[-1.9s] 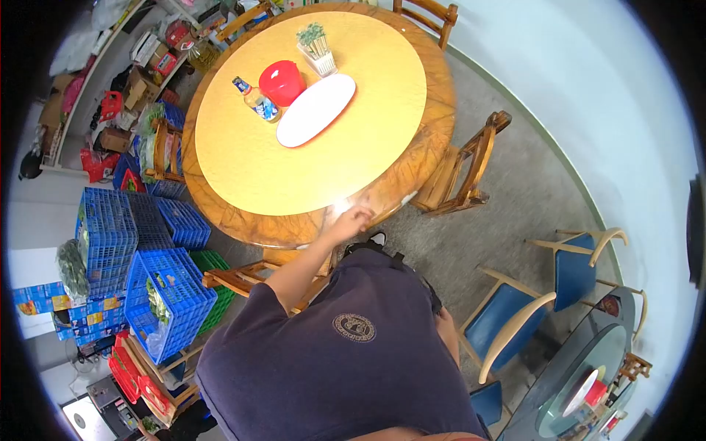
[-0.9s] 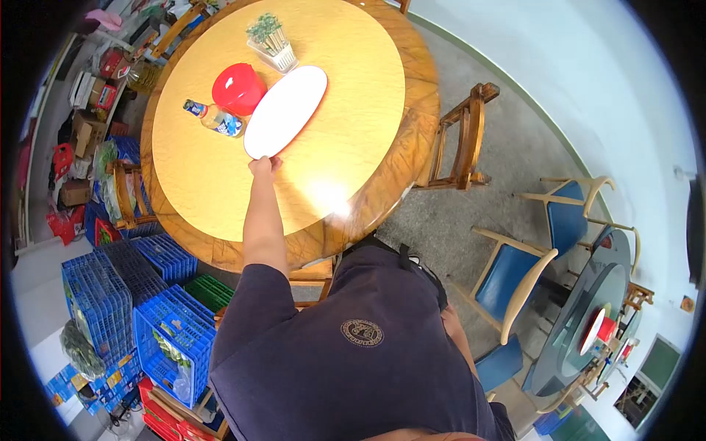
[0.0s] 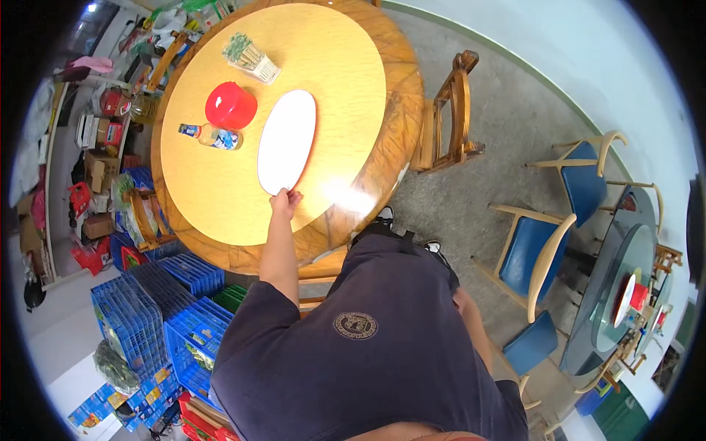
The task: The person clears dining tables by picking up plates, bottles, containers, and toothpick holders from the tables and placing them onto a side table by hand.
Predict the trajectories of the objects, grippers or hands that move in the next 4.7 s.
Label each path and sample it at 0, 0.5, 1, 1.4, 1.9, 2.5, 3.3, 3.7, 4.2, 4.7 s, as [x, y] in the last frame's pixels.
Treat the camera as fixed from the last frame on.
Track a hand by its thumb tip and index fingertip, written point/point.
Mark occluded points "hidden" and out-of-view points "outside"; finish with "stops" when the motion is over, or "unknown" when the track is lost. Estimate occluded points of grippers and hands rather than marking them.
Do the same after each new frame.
white oval plate with red rim: [287, 142] [286, 143] [284, 142] [288, 140] [335, 142] [496, 415] outside outside outside outside
left hand: [286, 189]/[289, 190] [283, 190]/[288, 189] [283, 190]/[288, 189] [278, 187]/[275, 182] [302, 199]/[298, 171] [477, 379]/[493, 370] [500, 422]/[498, 419] [508, 428]/[504, 425] outside outside
right hand: [451, 289]/[445, 289] [452, 281]/[459, 270] [454, 276]/[458, 276] [449, 283]/[454, 278] [472, 306]/[475, 302] [479, 409]/[485, 404] outside outside outside outside

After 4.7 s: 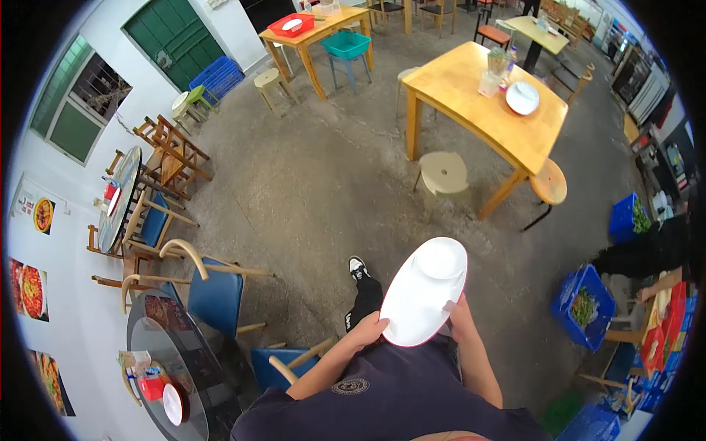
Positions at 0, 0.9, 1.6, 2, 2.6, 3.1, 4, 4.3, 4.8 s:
white oval plate with red rim: [424, 291] [318, 91] [312, 41] [292, 24] [289, 13] [290, 18] stops
left hand: [389, 320]/[395, 317] [303, 107]/[308, 111] [304, 52]/[307, 56] [285, 34]/[287, 36] [286, 19]/[287, 21] [285, 24]/[285, 26] [284, 19]/[284, 22] [284, 60]/[284, 64] [324, 116]/[328, 119]
right hand: [445, 305]/[449, 283] [334, 98]/[335, 97] [321, 45]/[325, 48] [301, 25]/[303, 28] [299, 14]/[298, 16] [297, 18]/[298, 20] [297, 20]/[299, 20] [293, 24]/[291, 24] [259, 69]/[257, 73]

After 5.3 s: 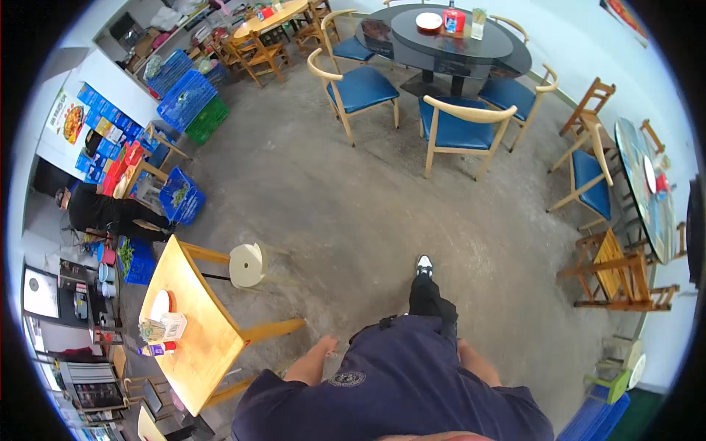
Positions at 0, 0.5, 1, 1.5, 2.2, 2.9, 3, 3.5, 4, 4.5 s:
left hand: [337, 348]/[336, 349] [375, 220]/[376, 221] [315, 258]/[313, 262] [305, 113]/[309, 116] [262, 136]/[263, 140] [248, 58]/[250, 60] [254, 53]/[255, 54] [266, 49]/[266, 52] [278, 24]/[279, 26] [260, 13]/[259, 14]
right hand: [449, 346]/[447, 350] [477, 237]/[477, 240] [415, 194]/[416, 199] [364, 142]/[368, 148] [294, 66]/[296, 68] [306, 64]/[306, 68] [305, 68]/[306, 71] [309, 38]/[309, 40] [303, 29]/[300, 30] [305, 23]/[305, 25]

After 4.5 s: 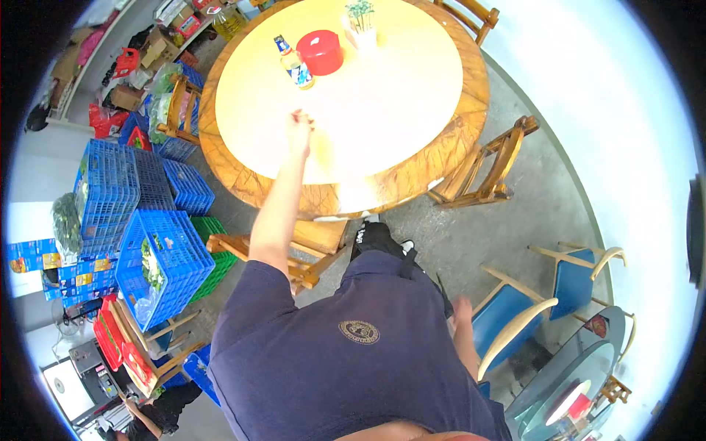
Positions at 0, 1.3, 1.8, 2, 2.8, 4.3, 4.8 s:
glass bottle with blue labels: [295, 65] [403, 161] [438, 207] [447, 219] [459, 252] [343, 410] outside
white holder with wrapped chopsticks: [361, 31] [361, 31] [360, 27] [363, 29] [375, 65] outside outside
left hand: [306, 113]/[302, 109] [400, 132]/[403, 121] [376, 33]/[350, 32] [349, 26]/[356, 20] [386, 75]/[367, 58] outside outside
right hand: [460, 296]/[457, 296] [383, 165]/[407, 144] [424, 219]/[455, 217] [431, 225]/[461, 229] [447, 243]/[478, 245] outside outside

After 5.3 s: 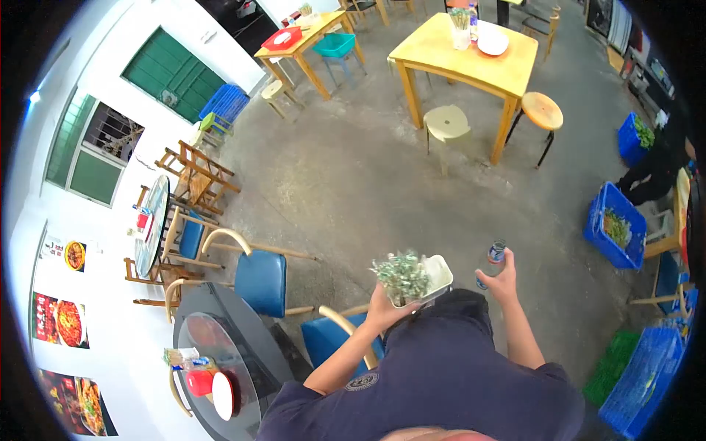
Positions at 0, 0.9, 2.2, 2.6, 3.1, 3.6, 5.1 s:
glass bottle with blue labels: [491, 266] [358, 85] [326, 15] [330, 12] [342, 3] [344, 3] [305, 18]
white holder with wrapped chopsticks: [416, 280] [309, 77] [307, 18] [314, 17] stops
left hand: [416, 304]/[401, 277] [320, 94]/[312, 93] [312, 22]/[305, 24] [318, 20]/[311, 23] [317, 14]/[311, 16] [316, 13]/[311, 14] [310, 66]/[311, 68]
right hand: [479, 273]/[500, 249] [347, 87]/[364, 75] [321, 16]/[327, 11] [326, 12]/[331, 10] [338, 3]/[342, 1] [340, 2]/[346, 1] [303, 19]/[303, 17]

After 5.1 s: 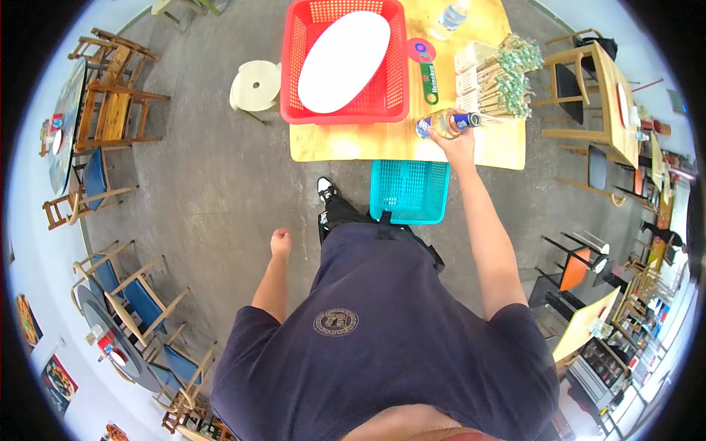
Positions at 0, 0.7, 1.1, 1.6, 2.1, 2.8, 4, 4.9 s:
glass bottle with blue labels: [445, 123] [437, 101] [434, 99] [434, 99] [434, 99] hidden hidden hidden
left hand: [287, 233]/[287, 230] [282, 222]/[282, 219] [288, 216]/[287, 216] [338, 253]/[336, 249] [300, 320]/[300, 315] [302, 349]/[305, 346] [279, 399]/[282, 397] [248, 426]/[251, 423]
right hand: [430, 131]/[452, 113] [425, 120]/[456, 100] [440, 256]/[438, 258] [426, 250]/[425, 249] [367, 256]/[369, 250] [265, 296]/[264, 290] [218, 385]/[219, 382] [205, 414]/[206, 414]

